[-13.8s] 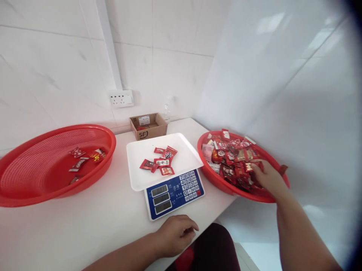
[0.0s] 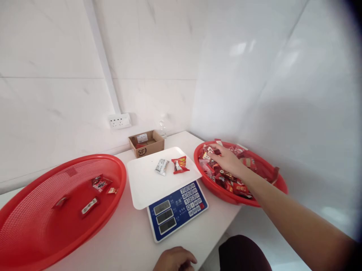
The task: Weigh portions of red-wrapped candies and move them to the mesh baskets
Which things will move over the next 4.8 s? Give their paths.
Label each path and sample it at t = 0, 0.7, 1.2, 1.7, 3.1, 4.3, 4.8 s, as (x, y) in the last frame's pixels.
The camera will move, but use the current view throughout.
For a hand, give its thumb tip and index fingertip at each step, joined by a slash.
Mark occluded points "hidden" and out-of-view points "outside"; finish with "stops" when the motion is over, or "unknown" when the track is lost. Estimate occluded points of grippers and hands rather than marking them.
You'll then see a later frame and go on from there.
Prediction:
red and yellow snack packet: (180, 165) (180, 165) (180, 165) (180, 165) (180, 165) (175, 169) (177, 157)
small red and black candy: (210, 153) (155, 182) stops
long red candy with white lettering: hidden (162, 174) (167, 175) (164, 174) (168, 182) stops
left hand: outside/(197, 266) outside/(198, 266) outside/(199, 266) outside/(200, 267) (176, 248)/(185, 243) (173, 179)/(171, 168) (182, 162)/(177, 150)
right hand: (209, 154)/(205, 148) (162, 169)/(159, 161) (166, 169)/(167, 157) (158, 179)/(160, 164) (213, 191)/(214, 179) stops

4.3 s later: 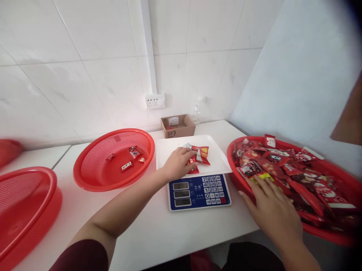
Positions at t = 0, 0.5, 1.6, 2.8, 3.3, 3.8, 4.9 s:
red and yellow snack packet: (201, 154) (207, 143) (151, 204) (157, 205) (158, 207) (158, 208) (195, 246)
small red candy: hidden hidden hidden hidden hidden (320, 162) (199, 161)
left hand: (197, 164)/(197, 153) (211, 150)/(208, 137) (153, 194)/(162, 193) (156, 197)/(158, 190) unknown
right hand: (243, 191)/(248, 179) (244, 191)/(248, 180) (257, 185)/(259, 176) (327, 194)/(321, 192) (308, 170)/(302, 174) (308, 161)/(304, 163) unknown

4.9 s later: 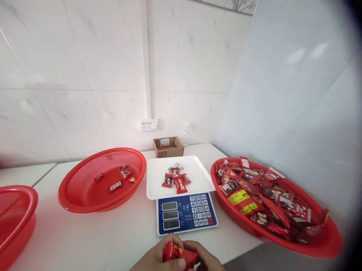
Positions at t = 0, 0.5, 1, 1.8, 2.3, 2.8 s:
red and yellow snack packet: (180, 254) (187, 263) outside (196, 269) hidden hidden

